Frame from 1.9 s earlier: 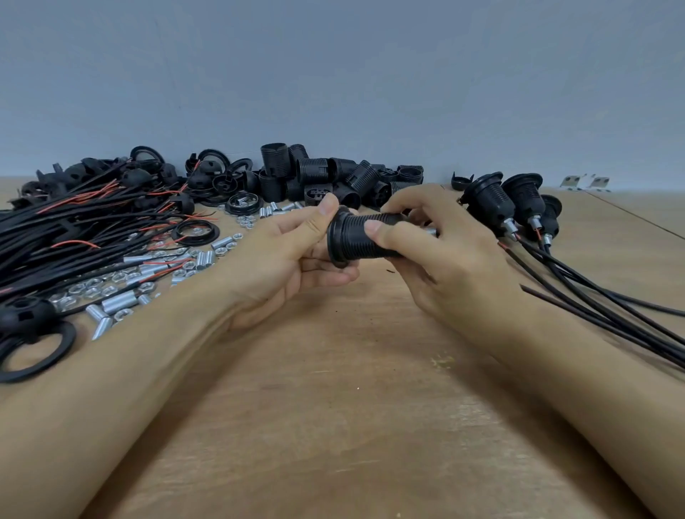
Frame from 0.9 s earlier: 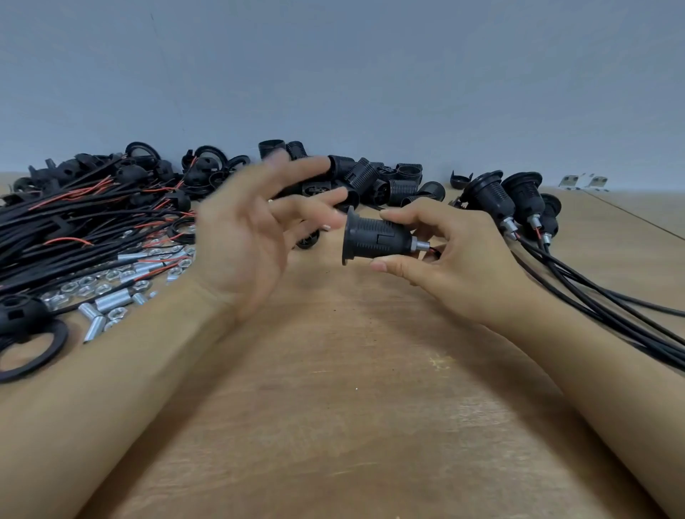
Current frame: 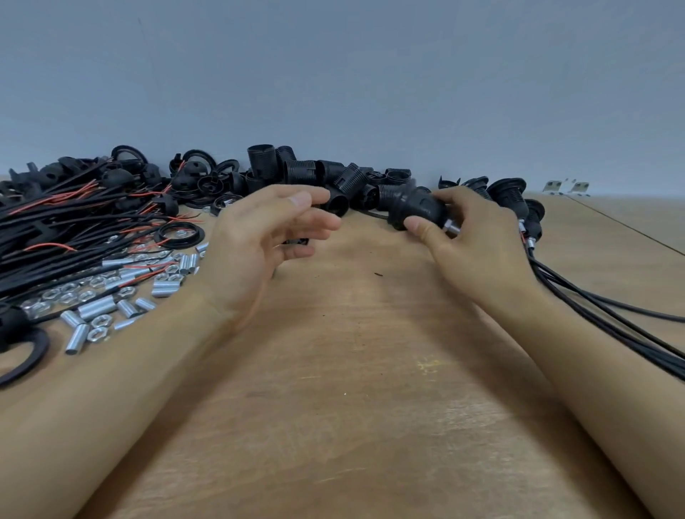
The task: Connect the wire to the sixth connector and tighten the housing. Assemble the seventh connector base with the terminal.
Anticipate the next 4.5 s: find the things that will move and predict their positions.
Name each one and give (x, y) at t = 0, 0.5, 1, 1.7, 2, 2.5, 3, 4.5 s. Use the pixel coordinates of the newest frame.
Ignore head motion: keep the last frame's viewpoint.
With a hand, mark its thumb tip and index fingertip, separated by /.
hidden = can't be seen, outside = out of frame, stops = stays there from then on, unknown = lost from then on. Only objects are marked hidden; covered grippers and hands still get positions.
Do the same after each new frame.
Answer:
black lamp socket with ring and cable: (418, 210) (417, 239) (430, 235) (430, 235) (430, 235) (430, 235) (430, 235) hidden
small metal hex nut: hidden hidden (223, 239) (232, 242) hidden hidden hidden (334, 241)
threaded metal tube: hidden hidden (271, 270) (271, 270) (271, 270) (271, 270) (314, 302) (344, 241)
left hand: (301, 200)/(330, 200) (278, 240)/(269, 214) (211, 238)/(196, 230) (248, 238)/(248, 238) (279, 259)/(277, 261) (313, 291)/(316, 292) (308, 258)/(319, 248) (333, 235)/(343, 226)
right hand: (408, 219)/(422, 199) (414, 217)/(412, 219) (389, 240)/(383, 242) (363, 258)/(358, 261) (335, 275)/(333, 277) (323, 306)/(311, 296) (311, 313)/(313, 300) (353, 248)/(347, 240)

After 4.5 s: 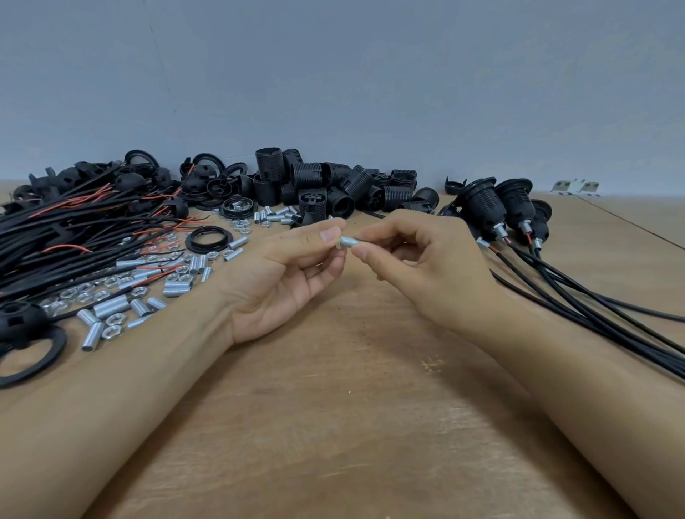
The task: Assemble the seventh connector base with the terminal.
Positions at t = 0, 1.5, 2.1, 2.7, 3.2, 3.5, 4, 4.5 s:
small metal hex nut: (339, 242) (355, 247) (365, 241) (374, 240) (365, 242) (362, 243) (373, 245) (366, 222)
threaded metal tube: (349, 242) (361, 246) (368, 241) (376, 239) (364, 240) (360, 243) (372, 245) (363, 222)
black domed socket cap: hidden hidden hidden hidden hidden hidden (299, 249) (346, 224)
left hand: (337, 236)/(347, 227) (316, 252)/(334, 209) (318, 239)/(336, 203) (335, 263)/(351, 221) (347, 241)/(357, 225) (326, 226)/(341, 214) (310, 253)/(309, 241) (331, 228)/(333, 223)
right hand: (357, 249)/(351, 241) (366, 231)/(365, 249) (375, 220)/(373, 249) (381, 216)/(378, 250) (369, 217)/(372, 247) (366, 218)/(374, 247) (377, 226)/(377, 247) (374, 225)/(377, 215)

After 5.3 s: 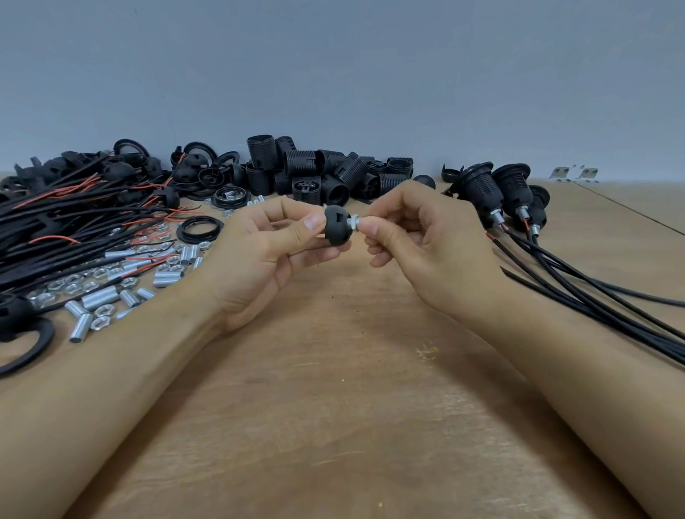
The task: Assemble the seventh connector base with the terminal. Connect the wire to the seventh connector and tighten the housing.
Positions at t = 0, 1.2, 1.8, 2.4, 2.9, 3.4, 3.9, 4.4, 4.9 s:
small metal hex nut: (354, 223) (357, 231) (355, 231) (356, 235) (363, 236) (358, 241) hidden hidden hidden
threaded metal tube: (354, 223) (359, 231) (364, 232) (360, 236) (368, 237) (359, 241) hidden hidden hidden
black domed socket cap: (337, 225) (343, 232) (342, 232) (343, 235) (350, 234) (344, 239) (345, 242) (345, 229) (387, 164)
black cable with red and black wires: hidden hidden hidden hidden hidden hidden hidden (252, 181) (344, 199)
left hand: (323, 218)/(331, 224) (328, 228)/(331, 229) (330, 230)/(333, 232) (331, 234)/(332, 234) (337, 237)/(335, 234) (227, 214)/(225, 201) (127, 245)/(113, 229) (226, 182)/(234, 171) (350, 231)/(335, 159)
right hand: (360, 222)/(363, 226) (365, 207)/(372, 259) (372, 189)/(367, 256) (360, 216)/(368, 255) (365, 211)/(378, 257) (359, 223)/(361, 266) (357, 227)/(358, 268) (361, 224)/(355, 255) (401, 185)/(377, 199)

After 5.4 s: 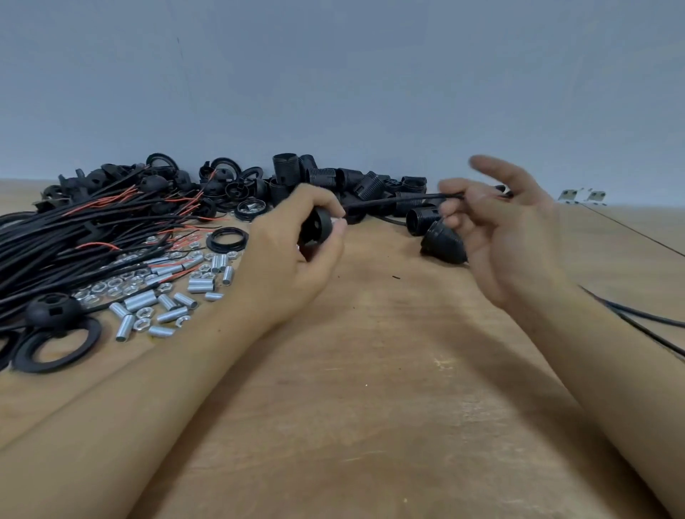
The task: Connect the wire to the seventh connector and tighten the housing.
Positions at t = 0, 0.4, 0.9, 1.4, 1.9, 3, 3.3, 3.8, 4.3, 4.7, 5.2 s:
threaded metal tube: hidden hidden hidden (357, 224) hidden (372, 250) (475, 204) hidden hidden hidden hidden
black domed socket cap: (316, 226) (300, 238) (336, 270) (351, 241) (355, 242) (389, 241) (490, 200) (456, 271) (440, 300) (437, 300) (438, 292)
black cable with red and black wires: (412, 197) (417, 190) (487, 227) (516, 216) (495, 217) (463, 210) (437, 226) (514, 315) (502, 336) (382, 244) (404, 221)
black cylindrical socket body: (327, 208) (327, 208) (327, 208) (327, 208) (327, 208) (327, 208) (327, 208) (327, 208) (327, 208) (327, 208) (329, 185)
left hand: (337, 221)/(336, 217) (328, 228)/(307, 211) (372, 262)/(372, 264) (352, 227)/(363, 216) (345, 215)/(370, 231) (366, 252)/(380, 252) (371, 271)/(379, 274) (374, 274)/(375, 289) (364, 272)/(367, 285) (340, 233)/(347, 235) (343, 196)/(322, 185)
right hand: (463, 197)/(466, 167) (506, 188)/(502, 177) (393, 231)/(376, 238) (439, 188)/(417, 208) (407, 220)/(396, 230) (389, 246)/(394, 209) (488, 178)/(480, 181) (424, 234)/(407, 226) (391, 249)/(378, 248) (393, 239)/(392, 251) (411, 228)/(409, 234)

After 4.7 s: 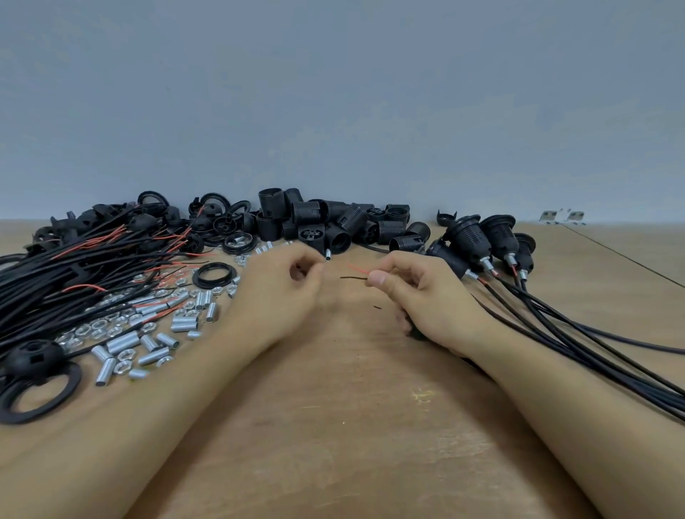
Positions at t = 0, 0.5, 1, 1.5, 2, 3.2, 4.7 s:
black cable with red and black wires: (361, 278) (381, 255) (454, 366) (404, 268) (402, 297) (456, 366) (397, 298)
black cylindrical socket body: (311, 238) (312, 219) (330, 281) (339, 299) (343, 308) (345, 290) (342, 297)
left hand: (321, 267)/(327, 269) (325, 229)/(305, 219) (357, 295)/(350, 267) (378, 318)/(352, 300) (350, 325)/(356, 308) (369, 306)/(366, 277) (365, 313)/(362, 293)
right hand: (371, 273)/(371, 284) (389, 260)/(387, 267) (370, 267)/(371, 274) (375, 261)/(378, 272) (362, 284)/(366, 293) (375, 259)/(371, 266) (357, 286)/(359, 289)

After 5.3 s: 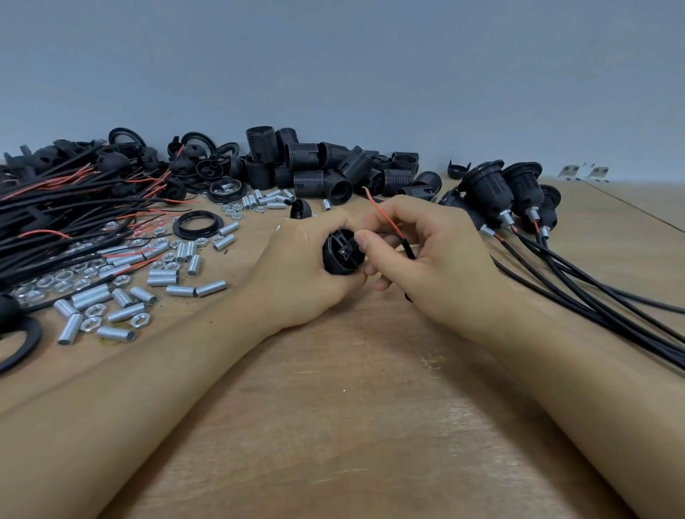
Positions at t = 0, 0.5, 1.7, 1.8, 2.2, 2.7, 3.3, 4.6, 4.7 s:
black cable with red and black wires: (409, 251) (408, 258) (408, 257) (406, 257) (407, 260) (408, 260) (405, 264) (490, 322) (497, 325)
left hand: (368, 265)/(366, 250) (367, 275)/(368, 257) (370, 264)/(365, 250) (367, 265)/(360, 256) (367, 269)/(359, 260) (365, 274)/(361, 260) (361, 270)/(361, 260) (372, 258)/(354, 250) (369, 258)/(351, 251)
right hand: (362, 238)/(360, 240) (359, 245)/(357, 248) (360, 244)/(364, 253) (357, 247)/(364, 257) (362, 249)/(364, 253) (364, 254)/(366, 258) (357, 255)/(363, 260) (415, 279)/(390, 241) (426, 328)/(398, 272)

